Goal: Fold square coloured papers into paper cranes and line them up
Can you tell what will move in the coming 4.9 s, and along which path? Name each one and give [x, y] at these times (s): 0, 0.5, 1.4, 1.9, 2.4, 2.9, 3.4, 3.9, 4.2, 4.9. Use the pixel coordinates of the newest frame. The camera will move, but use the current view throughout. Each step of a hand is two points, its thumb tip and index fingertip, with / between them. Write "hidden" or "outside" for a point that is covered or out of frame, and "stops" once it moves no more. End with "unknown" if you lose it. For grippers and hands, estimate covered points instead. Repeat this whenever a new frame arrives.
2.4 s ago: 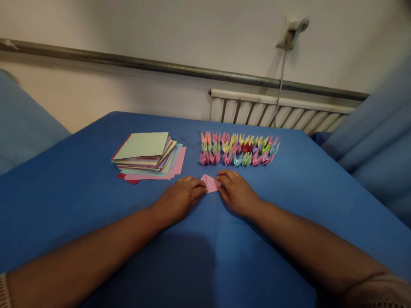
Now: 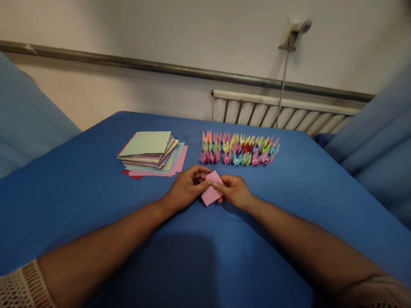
pink folded origami paper: [213, 188] [209, 184] [211, 188] [210, 183] [210, 179] [213, 175] [213, 178] [211, 173] [213, 174] [215, 183]
left hand: [214, 183]/[212, 177] [209, 177]/[205, 182] [213, 181]/[209, 185] [213, 183]/[210, 178] [206, 171]/[209, 183] [210, 180]/[210, 161] [210, 177]/[210, 169] [206, 172]/[206, 166] [207, 173]/[207, 167] [214, 189]/[214, 177]
right hand: [209, 183]/[214, 191] [212, 186]/[211, 187] [209, 187]/[211, 193] [211, 187]/[211, 187] [214, 181]/[213, 187] [220, 173]/[215, 185] [221, 172]/[214, 183] [222, 172]/[216, 179] [218, 177]/[217, 179] [215, 181]/[218, 184]

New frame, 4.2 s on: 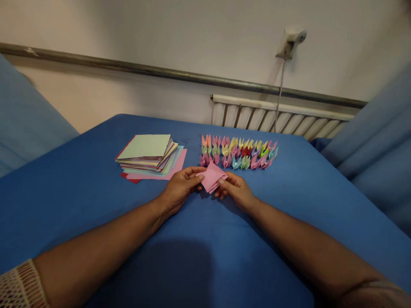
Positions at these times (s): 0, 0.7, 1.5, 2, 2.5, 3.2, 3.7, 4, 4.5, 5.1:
pink folded origami paper: [213, 177] [215, 187] [209, 190] [214, 187] [213, 181] [216, 180] [214, 179] [214, 184] [208, 187] [207, 199]
left hand: [207, 176]/[206, 170] [214, 193]/[213, 180] [205, 182]/[206, 180] [208, 182]/[208, 180] [205, 179]/[206, 176] [210, 183]/[208, 180] [208, 177]/[201, 171] [209, 179]/[203, 169] [213, 183]/[210, 181] [208, 196]/[215, 183]
right hand: [218, 180]/[216, 182] [214, 185]/[218, 188] [218, 188]/[211, 178] [220, 186]/[215, 184] [214, 192]/[214, 177] [221, 180]/[223, 176] [219, 180]/[223, 171] [216, 184]/[219, 178] [207, 198]/[213, 192] [218, 192]/[225, 194]

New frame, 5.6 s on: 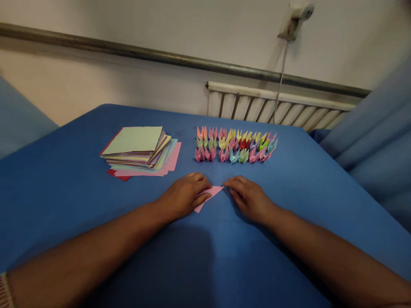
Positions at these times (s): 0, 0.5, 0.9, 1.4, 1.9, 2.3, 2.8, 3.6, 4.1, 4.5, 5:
pink folded origami paper: [207, 195] [206, 194] [206, 194] [206, 194] [207, 194] [207, 194] [206, 195] [208, 190] [201, 176] [203, 183] [211, 186]
left hand: [210, 195]/[212, 192] [212, 197]/[208, 193] [210, 192]/[205, 195] [209, 191]/[205, 196] [209, 191]/[205, 196] [209, 191]/[205, 195] [206, 192]/[208, 195] [198, 198]/[205, 196] [201, 183]/[197, 175] [204, 182]/[204, 175] [203, 193]/[208, 175]
right hand: [232, 193]/[223, 188] [228, 199]/[216, 195] [227, 201]/[216, 195] [228, 202]/[215, 196] [229, 197]/[220, 193] [233, 194]/[222, 188] [221, 208]/[218, 185] [222, 199]/[221, 175] [197, 191]/[203, 188] [209, 185]/[215, 182] [217, 186]/[217, 176]

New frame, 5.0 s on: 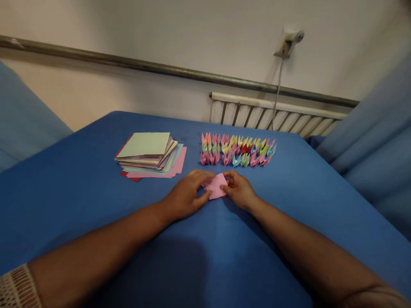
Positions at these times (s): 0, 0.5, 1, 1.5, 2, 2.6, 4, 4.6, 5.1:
pink folded origami paper: [216, 186] [220, 185] [220, 184] [220, 183] [220, 184] [219, 185] [218, 186] [214, 197] [216, 202]
left hand: [210, 192]/[214, 176] [214, 196]/[218, 194] [213, 189]/[212, 191] [211, 195]/[220, 192] [216, 192]/[218, 191] [219, 184]/[221, 179] [214, 186]/[213, 186] [214, 193]/[210, 190] [215, 195]/[217, 191]
right hand: [221, 186]/[221, 178] [231, 195]/[225, 189] [229, 190]/[231, 192] [228, 195]/[220, 192] [231, 197]/[225, 196] [230, 190]/[229, 182] [232, 187]/[230, 184] [228, 197]/[219, 191] [228, 199]/[217, 194]

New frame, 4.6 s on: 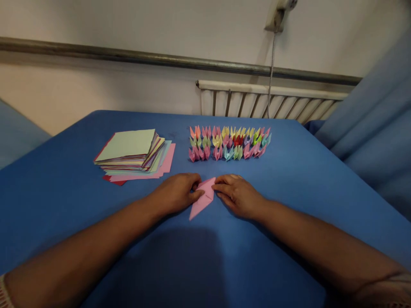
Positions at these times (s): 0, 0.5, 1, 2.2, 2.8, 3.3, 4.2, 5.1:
left hand: [203, 193]/[200, 190] [204, 195]/[207, 190] [205, 202]/[211, 201] [204, 215]/[213, 204] [205, 206]/[211, 203] [203, 194]/[201, 197] [204, 212]/[213, 196] [204, 198]/[202, 195]
right hand: [218, 196]/[210, 190] [219, 198]/[208, 194] [220, 195]/[212, 190] [213, 202]/[208, 189] [209, 206]/[212, 201] [213, 201]/[212, 199] [216, 206]/[208, 202] [213, 202]/[212, 201]

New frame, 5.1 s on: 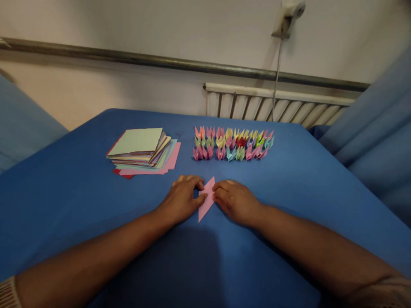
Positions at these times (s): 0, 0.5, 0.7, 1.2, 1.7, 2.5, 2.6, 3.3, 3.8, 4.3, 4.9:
pink folded origami paper: [207, 198] [208, 190] [203, 178] [190, 192] [193, 172] [199, 174] [197, 175] [195, 174] [195, 175] [198, 176] [192, 170]
left hand: [206, 194]/[204, 191] [210, 187]/[210, 182] [205, 177]/[201, 169] [195, 188]/[199, 173] [202, 178]/[200, 178] [203, 186]/[202, 174] [203, 186]/[202, 174] [201, 180]/[199, 176] [196, 173]/[197, 176] [202, 187]/[203, 178] [189, 165]/[194, 164]
right hand: [214, 198]/[213, 198] [215, 197]/[214, 197] [221, 183]/[221, 178] [189, 191]/[200, 193] [198, 176]/[204, 179] [204, 170]/[208, 180] [204, 171]/[207, 181] [197, 187]/[200, 185] [197, 184]/[202, 178] [206, 168]/[206, 181] [206, 173]/[203, 176]

